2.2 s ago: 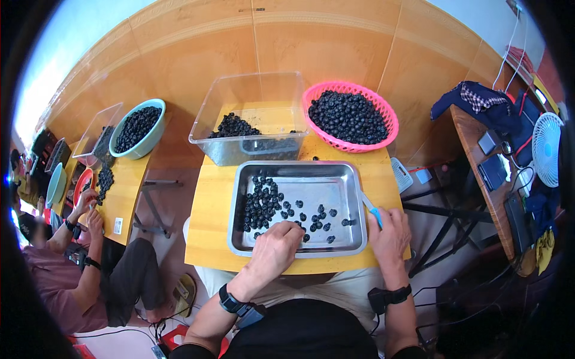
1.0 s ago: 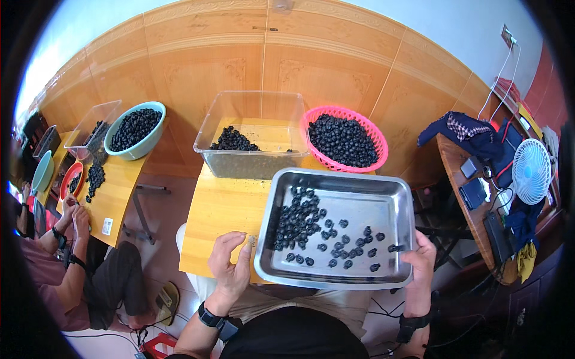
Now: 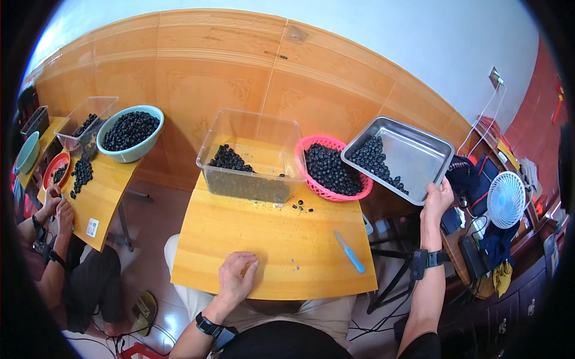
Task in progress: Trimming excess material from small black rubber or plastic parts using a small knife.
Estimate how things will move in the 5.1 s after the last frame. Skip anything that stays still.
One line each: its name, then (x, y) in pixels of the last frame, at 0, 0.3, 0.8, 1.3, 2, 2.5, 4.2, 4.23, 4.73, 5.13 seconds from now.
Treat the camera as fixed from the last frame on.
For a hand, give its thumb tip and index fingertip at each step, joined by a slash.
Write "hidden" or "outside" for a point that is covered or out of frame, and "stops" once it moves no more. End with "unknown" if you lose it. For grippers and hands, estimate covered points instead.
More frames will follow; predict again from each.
stainless steel tray: (398, 160) (392, 150) (388, 141) (389, 141) (383, 139) (383, 136) (392, 138) (394, 139) (396, 144) (342, 193)
left hand: (255, 263)/(253, 260) (254, 263)/(254, 261) (254, 264)/(254, 260) (255, 264)/(255, 261) (254, 265)/(254, 261) (254, 265)/(254, 261) (254, 266)/(253, 263) (254, 266)/(253, 263) (253, 264)/(252, 261) (236, 256)/(237, 251)
right hand: (429, 186)/(435, 169) (422, 172)/(427, 155) (418, 162)/(424, 145) (420, 162)/(426, 144) (415, 161)/(420, 144) (415, 159)/(422, 139) (422, 172)/(429, 150) (422, 172)/(430, 151) (432, 180)/(441, 164) (407, 223)/(404, 197)

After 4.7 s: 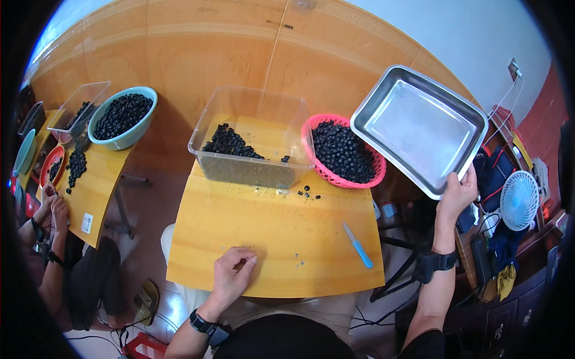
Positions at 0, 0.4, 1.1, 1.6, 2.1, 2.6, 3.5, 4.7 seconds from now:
stainless steel tray: (420, 131) (357, 184) (276, 246) (272, 244) (270, 243) stops
left hand: (254, 259)/(253, 255) (235, 251)/(236, 245) (205, 255)/(208, 248) (208, 253)/(206, 245) (207, 251)/(206, 244) (205, 250)/(205, 244) (203, 249)/(202, 243) (201, 249)/(200, 243)
right hand: (452, 173)/(463, 156) (423, 220)/(422, 190) (338, 261)/(333, 239) (328, 260)/(326, 239) (326, 258)/(323, 239) (323, 258)/(320, 242) (320, 257)/(317, 242) unknown

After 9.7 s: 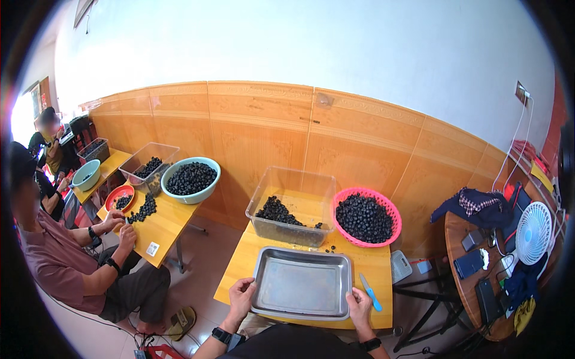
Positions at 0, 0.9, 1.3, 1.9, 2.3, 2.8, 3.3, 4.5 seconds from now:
stainless steel tray: (301, 284) (303, 286) (312, 281) (346, 249) (347, 206) (316, 185) (301, 185) (290, 189)
left hand: (255, 285)/(254, 279) (258, 288)/(256, 280) (260, 281)/(257, 275) (259, 210)/(243, 209) (260, 210)/(253, 202) stops
right hand: (347, 294)/(351, 289) (345, 301)/(346, 292) (351, 301)/(356, 287) (385, 279)/(396, 266) (384, 241)/(394, 229) (344, 198)/(354, 184) (331, 193)/(334, 173) (309, 167)/(287, 157)

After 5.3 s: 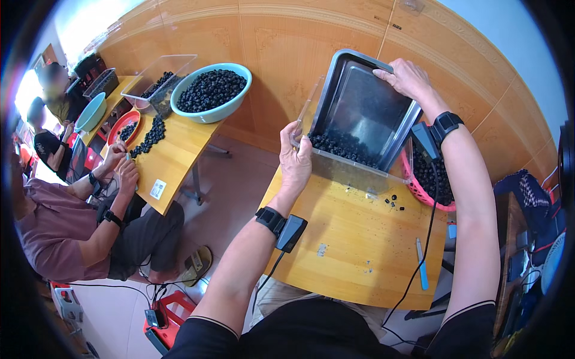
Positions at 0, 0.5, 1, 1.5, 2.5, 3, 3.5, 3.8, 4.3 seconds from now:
stainless steel tray: (364, 115) (363, 117) (370, 114) (389, 103) (406, 111) (413, 128) (387, 150) (390, 188) (379, 234)
left hand: (306, 138)/(297, 123) (302, 138)/(296, 124) (300, 137)/(294, 123) (302, 137)/(295, 124) (303, 135)/(297, 122) (302, 134)/(296, 120) (295, 136)/(286, 125) (301, 201)/(307, 189) (308, 266)/(312, 257)
right hand: (377, 76)/(390, 77) (382, 80)/(398, 87) (398, 76)/(407, 86) (428, 86)/(429, 98) (452, 119)/(449, 128) (453, 149)/(444, 152) (436, 176)/(425, 176) (444, 202)/(433, 201) (439, 229)/(429, 222)

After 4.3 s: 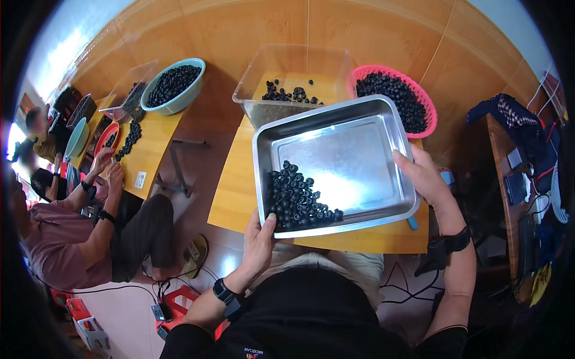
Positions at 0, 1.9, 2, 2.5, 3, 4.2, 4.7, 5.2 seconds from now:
stainless steel tray: (334, 167) (314, 214) (314, 212) (309, 210) (310, 206) (316, 202) stops
small blue-handled knife: (411, 222) (411, 222) (411, 222) (402, 198) (401, 195) (398, 190) (395, 192) (392, 192)
left hand: (271, 214)/(276, 206) (280, 195)/(285, 183) (281, 185)/(287, 173) (294, 169)/(300, 156) (311, 165)/(319, 152) (319, 165)/(326, 148) stops
right hand: (398, 148)/(390, 147) (366, 255)/(380, 260) (387, 230)/(398, 227) (397, 212)/(405, 203) (401, 205)/(407, 199) (398, 201)/(403, 190) (393, 203)/(399, 192) (389, 204)/(396, 195)

